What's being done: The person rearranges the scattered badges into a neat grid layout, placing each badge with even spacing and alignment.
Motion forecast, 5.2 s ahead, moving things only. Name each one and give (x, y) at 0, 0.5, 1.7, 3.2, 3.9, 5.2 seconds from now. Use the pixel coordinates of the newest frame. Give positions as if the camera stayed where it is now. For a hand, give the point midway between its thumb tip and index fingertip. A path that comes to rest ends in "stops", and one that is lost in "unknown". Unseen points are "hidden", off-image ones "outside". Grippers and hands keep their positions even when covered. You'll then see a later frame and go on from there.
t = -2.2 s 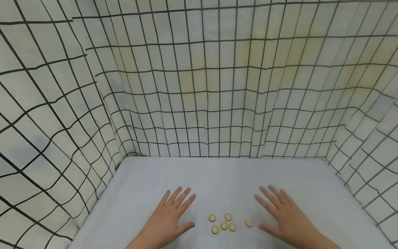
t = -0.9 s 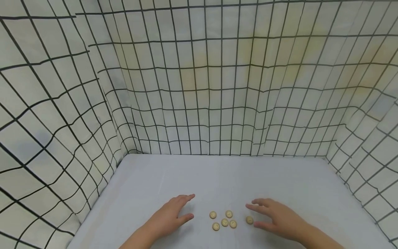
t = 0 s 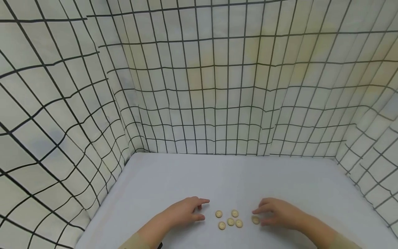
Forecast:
round cream badge: (256, 220) (256, 220) (256, 220) (256, 216) (252, 203) (236, 181)
left hand: (200, 209) (207, 209) (211, 212) stops
right hand: (248, 218) (247, 219) (246, 220) (246, 215) (242, 203) (227, 181)

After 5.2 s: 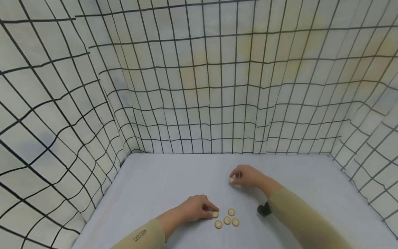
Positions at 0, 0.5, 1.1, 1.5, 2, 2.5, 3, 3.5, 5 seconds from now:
round cream badge: (231, 180) (223, 175) (220, 173) stops
right hand: (223, 180) (216, 176) (213, 173) (212, 173) (213, 173) (214, 177) (218, 186) (220, 205) (227, 221)

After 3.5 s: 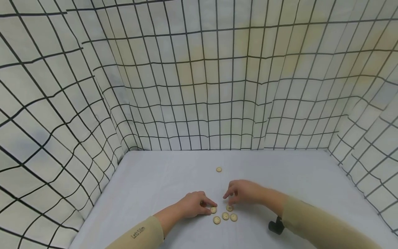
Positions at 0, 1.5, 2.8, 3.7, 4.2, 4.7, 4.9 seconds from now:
round cream badge: (234, 217) (234, 217) (235, 218) (235, 215) (236, 209) (236, 199) (236, 195)
right hand: (218, 201) (225, 217) (226, 218) (226, 214) (226, 209) (228, 199) (228, 196)

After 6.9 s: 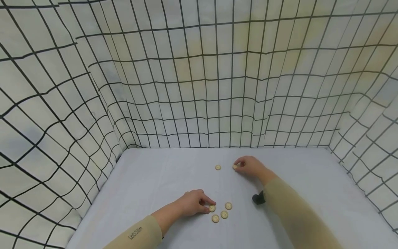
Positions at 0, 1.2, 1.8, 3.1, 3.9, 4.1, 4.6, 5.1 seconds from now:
right hand: (227, 167) (227, 166) (227, 168) (220, 198) (219, 205) stops

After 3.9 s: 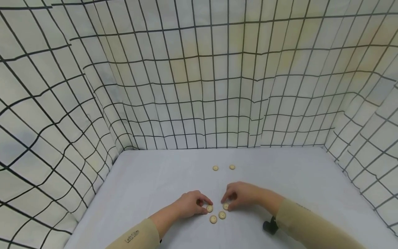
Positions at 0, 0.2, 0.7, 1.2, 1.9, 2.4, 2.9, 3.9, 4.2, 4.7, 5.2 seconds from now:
round cream badge: (226, 206) (226, 206) (226, 207) (226, 206) (226, 207) (227, 207) (227, 205) (233, 191) (238, 184) (246, 175) (249, 169)
right hand: (217, 206) (217, 206) (217, 206) (217, 207) (218, 207) (218, 207) (219, 206) (224, 192) (229, 185) (238, 175) (241, 169)

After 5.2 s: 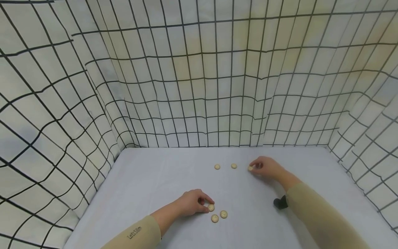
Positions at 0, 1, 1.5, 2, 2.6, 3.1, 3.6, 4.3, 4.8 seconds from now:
right hand: (243, 168) (244, 166) (244, 165) (244, 164) (245, 167) (240, 170) (233, 178) (219, 199) (218, 207)

